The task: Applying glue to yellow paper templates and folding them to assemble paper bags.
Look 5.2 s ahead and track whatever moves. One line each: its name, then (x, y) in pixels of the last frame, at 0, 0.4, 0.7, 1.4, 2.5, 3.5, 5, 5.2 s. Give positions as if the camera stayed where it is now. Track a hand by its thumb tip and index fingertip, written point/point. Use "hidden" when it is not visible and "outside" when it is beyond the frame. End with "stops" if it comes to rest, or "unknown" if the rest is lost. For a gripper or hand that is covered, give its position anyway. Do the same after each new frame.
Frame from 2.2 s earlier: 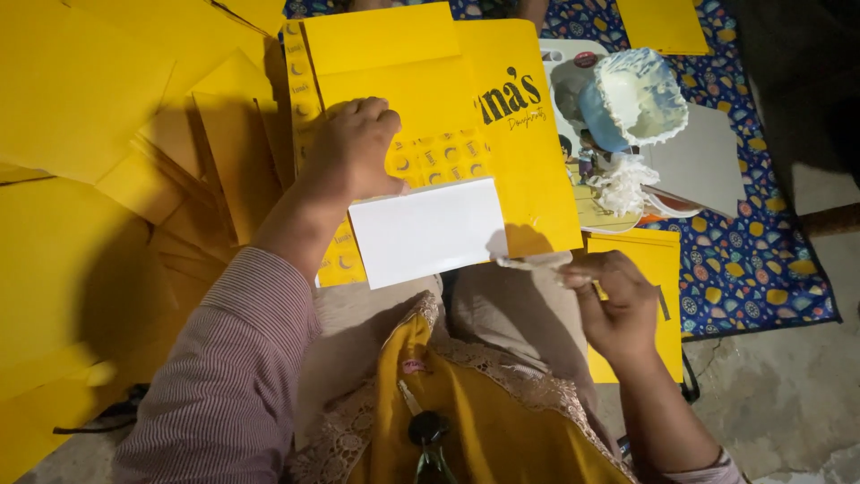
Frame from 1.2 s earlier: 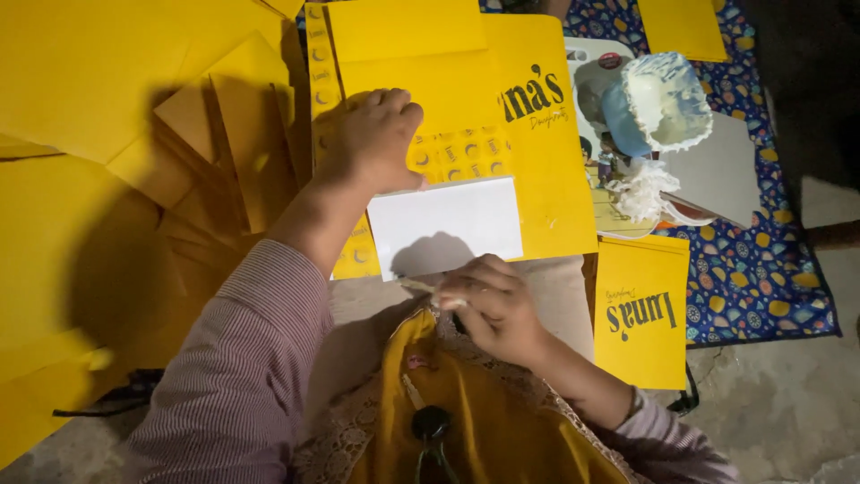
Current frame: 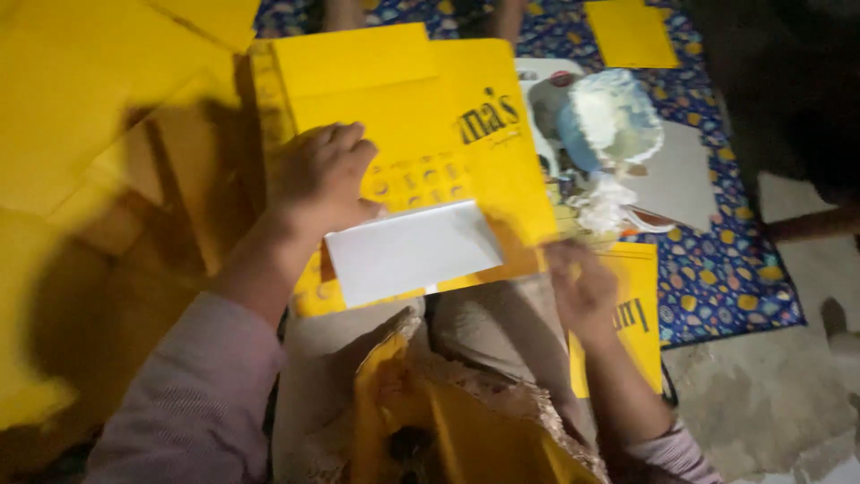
yellow paper bag template: (396, 202) (369, 203) (393, 211) (389, 179) (403, 186) (392, 166) (387, 161) (387, 161)
large crumpled white tissue: (605, 204) (605, 204) (605, 204) (605, 204) (605, 204) (605, 204) (573, 202) (568, 204)
left hand: (371, 209)/(368, 154) (347, 158)/(345, 151) (335, 95)/(357, 139) (364, 211)/(365, 125) (378, 222)/(369, 174) (363, 206)/(351, 155) (367, 261)/(357, 221) (367, 261)/(358, 222)
right hand: (547, 255)/(545, 249) (384, 304)/(387, 248) (373, 307)/(373, 235) (371, 238)/(377, 164) (407, 175)/(412, 128) (419, 157)/(430, 105) (597, 206)/(602, 188) (587, 205)/(594, 187)

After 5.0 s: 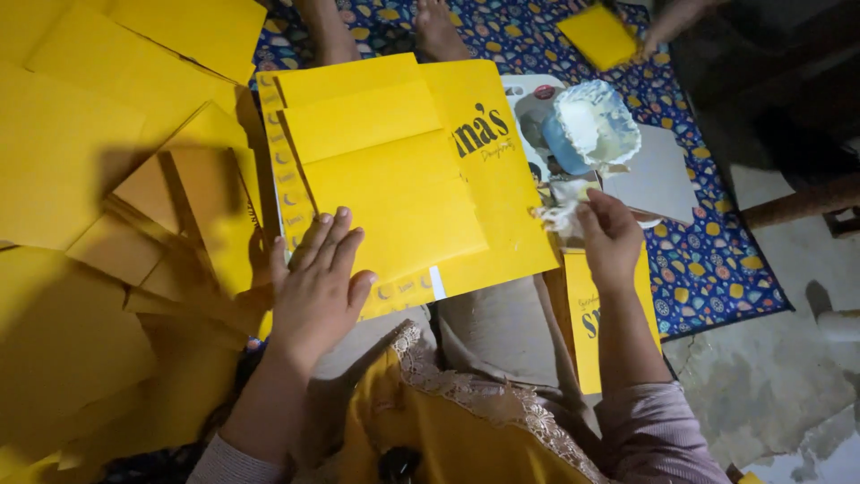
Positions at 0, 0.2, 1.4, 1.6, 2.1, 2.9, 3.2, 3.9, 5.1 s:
large crumpled white tissue: (564, 208) (560, 211) hidden hidden hidden hidden (501, 174) stops
small white tissue: hidden hidden hidden hidden hidden hidden (440, 139) (397, 139) (506, 108)
right hand: (586, 211)/(590, 194) (577, 210)/(583, 193) (486, 127)/(508, 115) (479, 119)/(507, 99) (537, 136)/(505, 95) (520, 78)/(511, 65) (426, 179)/(423, 166) (400, 173)/(394, 173) (539, 120)/(542, 99)

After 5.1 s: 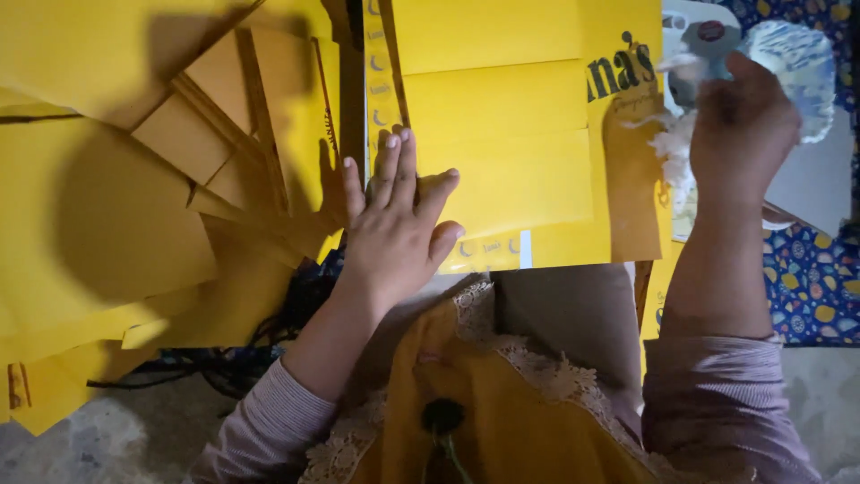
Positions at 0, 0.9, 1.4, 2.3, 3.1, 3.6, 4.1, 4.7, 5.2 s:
yellow paper bag template: (497, 121) (497, 121) (497, 121) (497, 121) (497, 121) (497, 121) (497, 121) (469, 147) (451, 123)
large crumpled white tissue: (675, 151) (549, 126) (500, 115) (442, 131) (676, 147) (665, 146) (633, 190) (621, 230) (621, 230)
left hand: (461, 226)/(450, 174) (456, 224)/(447, 178) (456, 225)/(446, 177) (450, 232)/(435, 182) (453, 236)/(402, 148) (573, 282)/(581, 193) (611, 212)/(623, 202) (390, 160)/(348, 104) (368, 205)/(316, 124)
right hand: (716, 93)/(735, 65) (546, 168)/(545, 145) (492, 158)/(487, 155) (441, 176)/(432, 155) (698, 176)/(703, 128) (681, 183)/(701, 157) (829, 242)/(774, 194) (505, 229)/(554, 160) (504, 232)/(563, 160)

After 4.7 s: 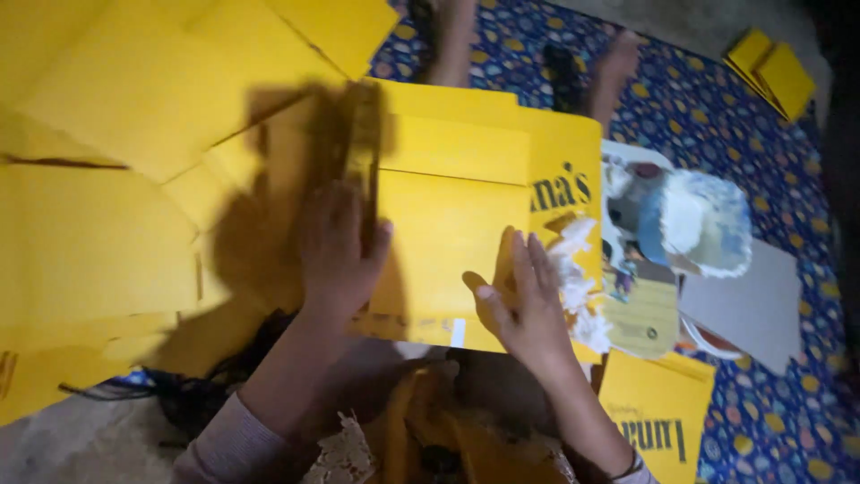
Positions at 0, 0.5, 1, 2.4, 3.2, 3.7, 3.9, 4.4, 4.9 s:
yellow paper bag template: (450, 222) (432, 203) (61, 141) hidden hidden hidden hidden hidden hidden
yellow paper bag template: hidden hidden (444, 222) (444, 222) (444, 222) (444, 222) (446, 221) (444, 246) (443, 240)
left hand: (389, 231)/(360, 188) (369, 262)/(334, 201) (136, 258)/(103, 245) (528, 335)/(531, 307) (525, 324)/(531, 300) (452, 236)/(448, 186) (435, 231)/(410, 204) (439, 345)/(434, 339) (421, 343)/(436, 272)
right hand: (481, 290)/(519, 235) (479, 291)/(522, 234) (488, 255)/(508, 198) (520, 266)/(538, 233) (639, 249)/(635, 234) (549, 298)/(535, 262) (620, 274)/(621, 219) (602, 271)/(633, 211) (470, 322)/(469, 296)

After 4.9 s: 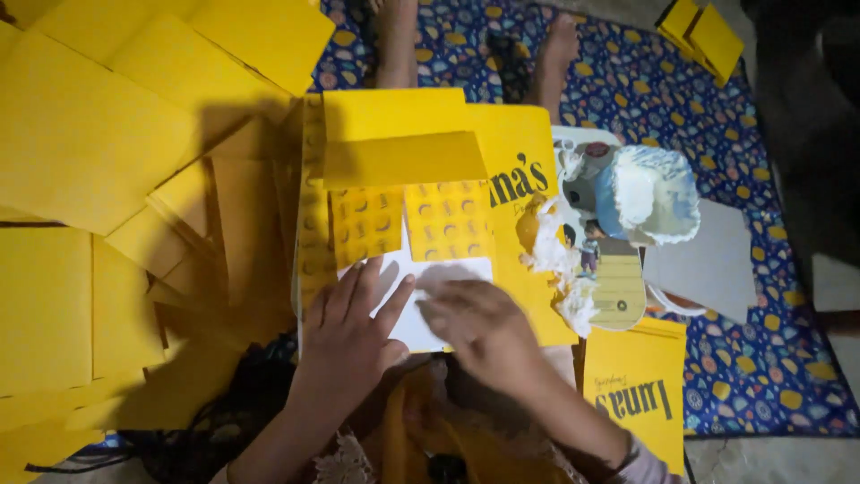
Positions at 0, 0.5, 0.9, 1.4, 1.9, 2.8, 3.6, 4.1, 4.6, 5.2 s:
yellow paper bag template: (410, 242) (409, 221) (422, 218) (416, 209) (396, 208) (421, 218) (407, 219) stops
gray cardboard insert: (705, 262) (705, 262) (705, 262) (705, 262) (727, 242) outside (404, 216) (410, 193) (410, 217) (414, 217)
left hand: (400, 347)/(405, 276) (394, 332)/(347, 252) (400, 225)/(416, 149) (399, 193)/(366, 136) (401, 206)/(371, 148) (368, 176)/(375, 151) (368, 215)/(364, 183) (383, 222)/(369, 205) (362, 211)/(366, 196) (355, 214)/(355, 208)
right hand: (445, 321)/(441, 295) (437, 312)/(484, 239) (453, 300)/(509, 222) (474, 300)/(515, 230) (730, 294)/(738, 281) (859, 349)/(853, 349) (496, 256)/(481, 241) (469, 254)/(473, 220) (456, 239)/(481, 203) (458, 241)/(482, 203)

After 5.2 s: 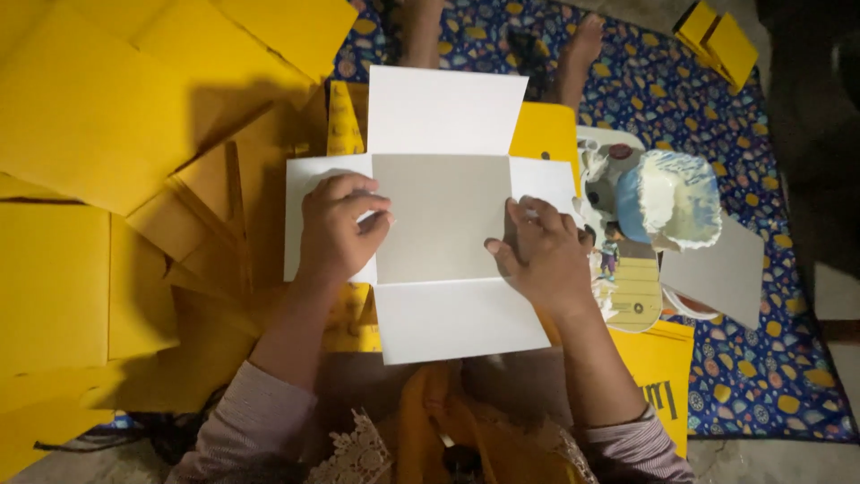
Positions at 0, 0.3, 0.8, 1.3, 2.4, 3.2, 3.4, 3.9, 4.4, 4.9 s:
glue spreader stick: hidden hidden hidden hidden (696, 224) (703, 204) (712, 205) (726, 224) (722, 218) (589, 202)
left hand: (387, 213)/(388, 207) (389, 214)/(390, 207) (390, 211)/(391, 201) (401, 239)/(396, 203) (396, 265)/(380, 213) stops
right hand: (490, 245)/(513, 206) (489, 242)/(511, 206) (488, 241)/(509, 204) (493, 239)/(512, 204) (713, 227)/(713, 233) (735, 214)/(736, 216) (740, 217)/(744, 218) (766, 226)/(757, 226) (771, 229)/(757, 227) (649, 210)/(648, 211)

